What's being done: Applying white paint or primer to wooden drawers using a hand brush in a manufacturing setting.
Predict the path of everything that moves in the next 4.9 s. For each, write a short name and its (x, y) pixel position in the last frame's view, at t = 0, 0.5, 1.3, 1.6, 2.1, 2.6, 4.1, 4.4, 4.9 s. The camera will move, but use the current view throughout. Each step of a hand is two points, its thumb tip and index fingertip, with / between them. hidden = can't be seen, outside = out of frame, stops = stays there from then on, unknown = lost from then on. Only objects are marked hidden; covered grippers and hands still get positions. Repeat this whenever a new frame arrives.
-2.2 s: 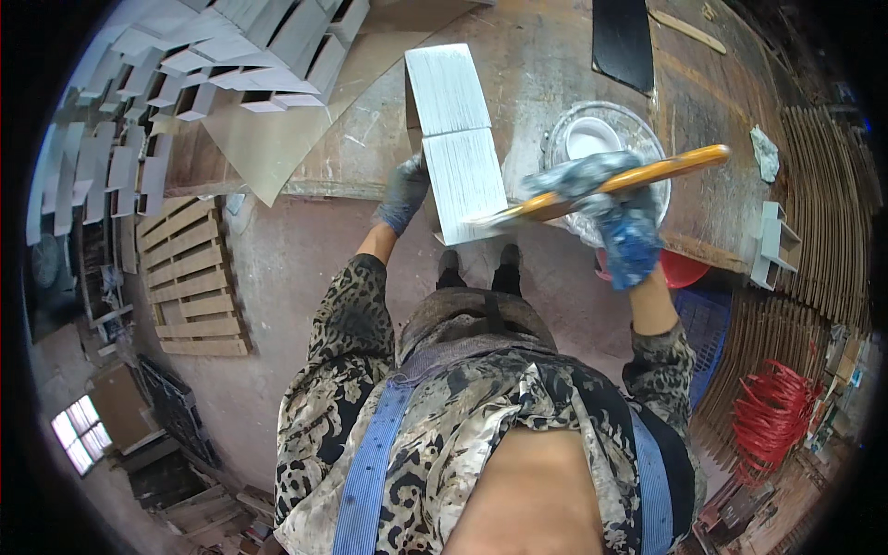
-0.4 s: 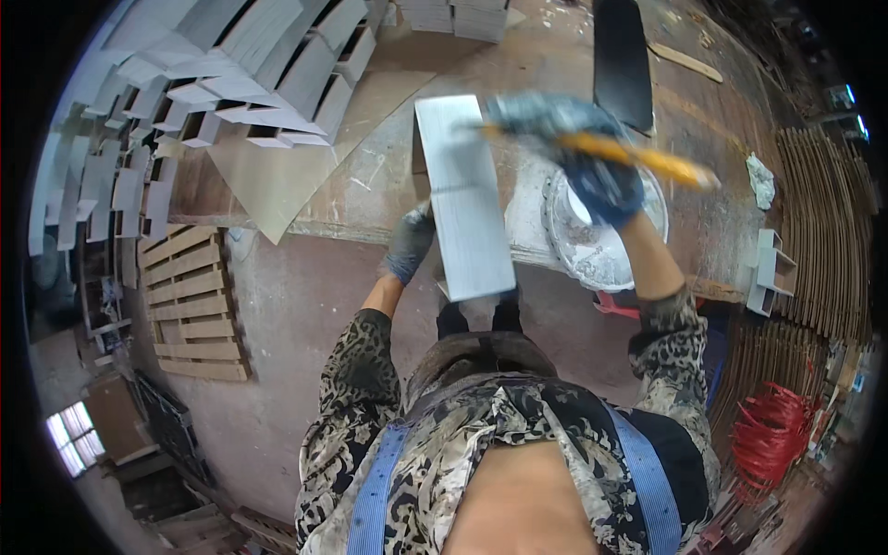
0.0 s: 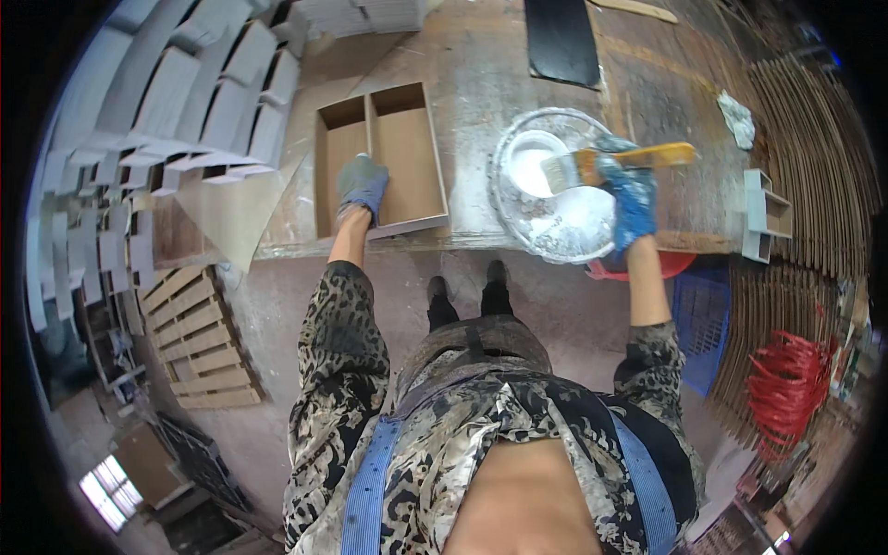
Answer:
paintbrush with orange wooden handle: (613, 162) (576, 143) (618, 169) (542, 164) (351, 136) (341, 238) (352, 193) (364, 323) (392, 326)
white-painted wooden drawer: (344, 164) (367, 173) (370, 202) (344, 218) (343, 245) (347, 248) (334, 225) (332, 217) (325, 218)
left hand: (384, 168)/(368, 170) (402, 250)/(382, 236) (364, 268)/(375, 257) (324, 290)/(351, 273) (319, 316)/(342, 295) (325, 318)/(346, 298) (309, 295)/(335, 278) (312, 288)/(336, 268) (304, 287)/(334, 266)
right hand: (601, 159)/(607, 140) (562, 147)/(563, 135) (608, 168)/(614, 154) (543, 163)/(543, 143) (329, 164)/(325, 145) (328, 262)/(324, 245) (342, 208)/(332, 197) (336, 313)/(318, 291) (366, 307)/(355, 292)

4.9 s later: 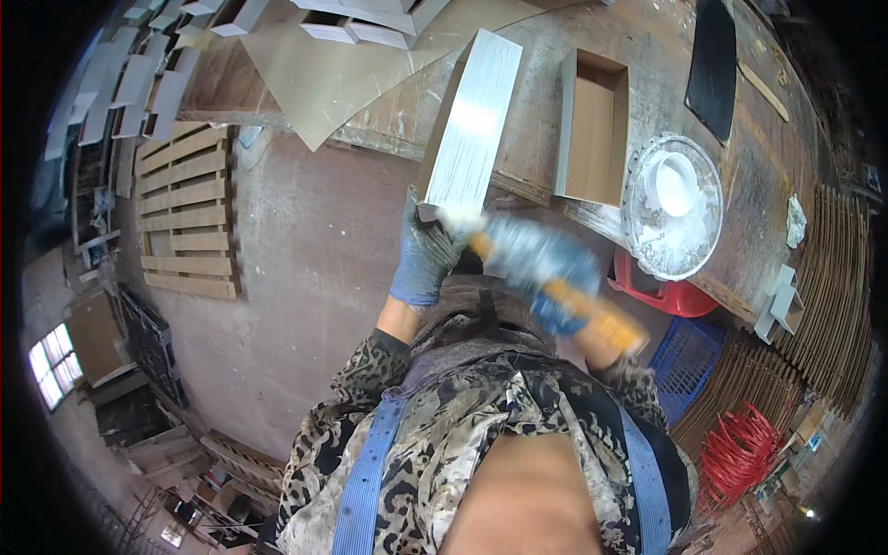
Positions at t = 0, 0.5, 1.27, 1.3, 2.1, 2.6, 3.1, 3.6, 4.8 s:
paintbrush with orange wooden handle: (538, 282) (529, 231) (522, 145) (515, 153) (560, 134) (529, 147) (582, 14) (601, 30) (554, 132)
white-painted wooden drawer: (469, 128) (473, 124) (468, 123) (467, 123) (468, 129) (461, 140) (458, 152) (451, 156) (436, 148)
left hand: (408, 194)/(450, 184) (418, 191)/(459, 184) (402, 192)/(446, 184) (402, 192)/(447, 184) (399, 193)/(450, 192) (393, 205)/(438, 197) (385, 214)/(425, 204) (383, 217)/(416, 209) (397, 214)/(400, 216)
right hand: (514, 250)/(502, 227) (503, 268)/(490, 238) (518, 142)/(513, 123) (506, 150)/(500, 131) (542, 140)/(552, 121) (517, 141)/(518, 123) (563, 16)/(566, 7) (583, 29)/(587, 19) (537, 119)/(551, 112)

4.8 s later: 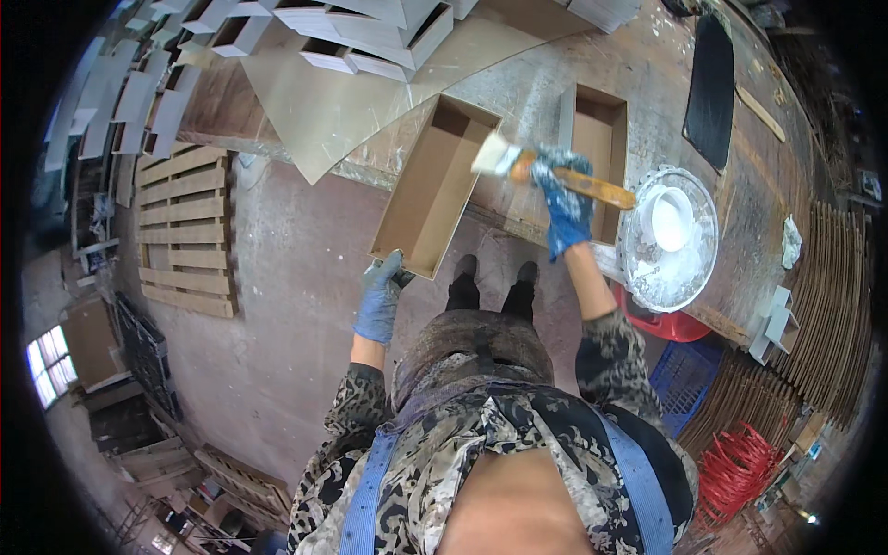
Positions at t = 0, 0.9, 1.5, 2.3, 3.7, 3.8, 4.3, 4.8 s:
paintbrush with orange wooden handle: (552, 173) (545, 203) (522, 273) (539, 137) (429, 202) (433, 210) (439, 238) (465, 265)
white-painted wooden drawer: (434, 186) (437, 186) (431, 204) (407, 226) (419, 231) (420, 234) (420, 218) (426, 215)
left hand: (395, 252)/(398, 253) (397, 249)/(403, 248) (387, 270)/(392, 269) (352, 279)/(358, 275) (376, 274)/(386, 274) (359, 275)/(386, 271) (327, 277)/(387, 265) (343, 276)/(387, 267)
right hand: (535, 160)/(549, 153) (530, 200)/(531, 190) (530, 245)/(523, 233) (531, 127)/(541, 116) (410, 212)/(420, 194) (418, 214)/(426, 195) (429, 241)/(439, 223) (460, 252)/(466, 235)

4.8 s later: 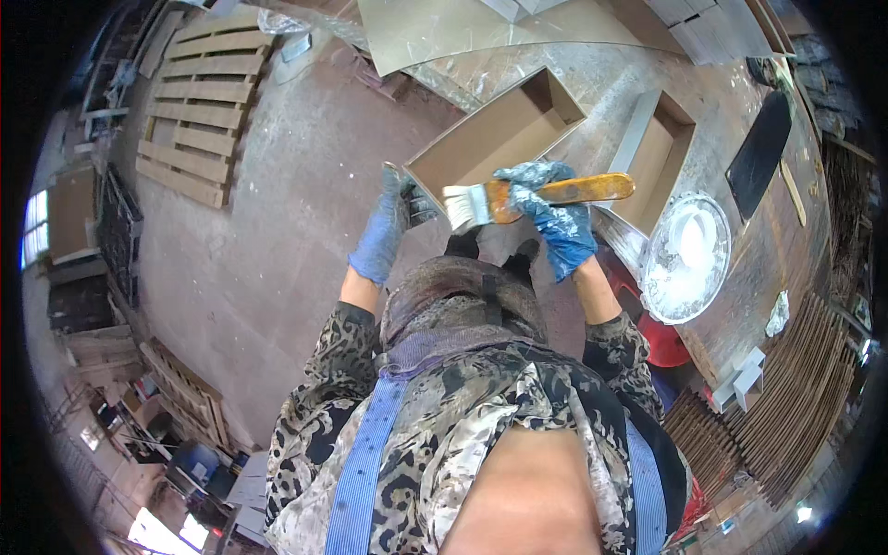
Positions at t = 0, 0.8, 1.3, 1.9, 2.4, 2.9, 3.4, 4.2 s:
paintbrush with orange wooden handle: (534, 196) (596, 155) (637, 120) (630, 136) (701, 180) (658, 62) (634, 68) (622, 59)
white-painted wooden drawer: (495, 142) (500, 143) (502, 171) (495, 155) (456, 166) (461, 213) (453, 200) (455, 143)
left hand: (391, 169)/(431, 181) (449, 207)/(413, 165) (447, 216)/(419, 177) (439, 217)/(409, 171) (354, 216)/(367, 197) (356, 232)/(375, 212) (348, 225)/(373, 212) (374, 214)/(410, 202)
right hand: (535, 180)/(546, 168) (607, 160)/(604, 127) (640, 112)/(643, 99) (629, 131)/(632, 111) (728, 178)/(717, 130) (683, 65)/(668, 34) (656, 66)/(648, 43) (625, 68)/(629, 39)

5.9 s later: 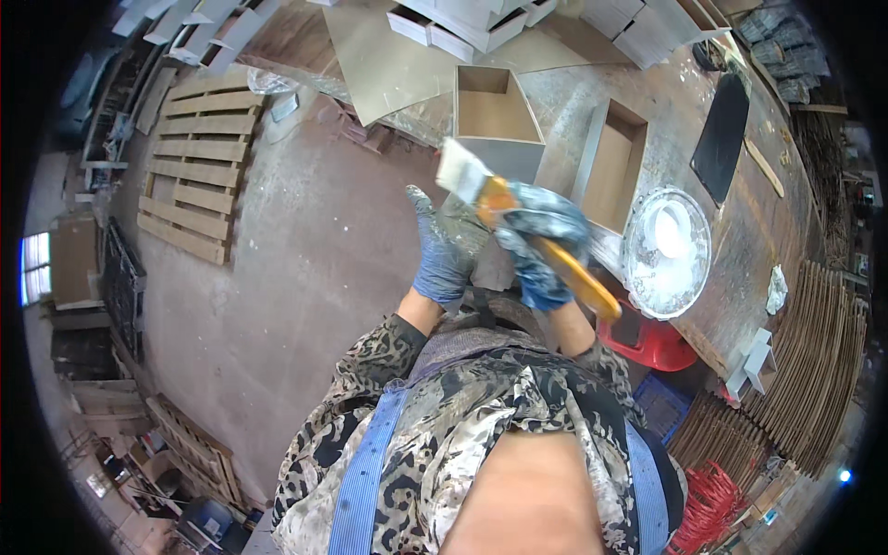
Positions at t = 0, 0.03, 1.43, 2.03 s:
paintbrush with orange wooden handle: (520, 225) (513, 221) (604, 236) (588, 210)
white-painted wooden drawer: (495, 128) (496, 127) (470, 150) (324, 102)
left hand: (407, 192)/(477, 176) (406, 192)/(478, 175) (456, 209)/(460, 206) (298, 159)/(308, 155)
right hand: (510, 224)/(530, 225) (497, 222)/(515, 221) (596, 237)/(609, 242) (577, 215)/(598, 209)

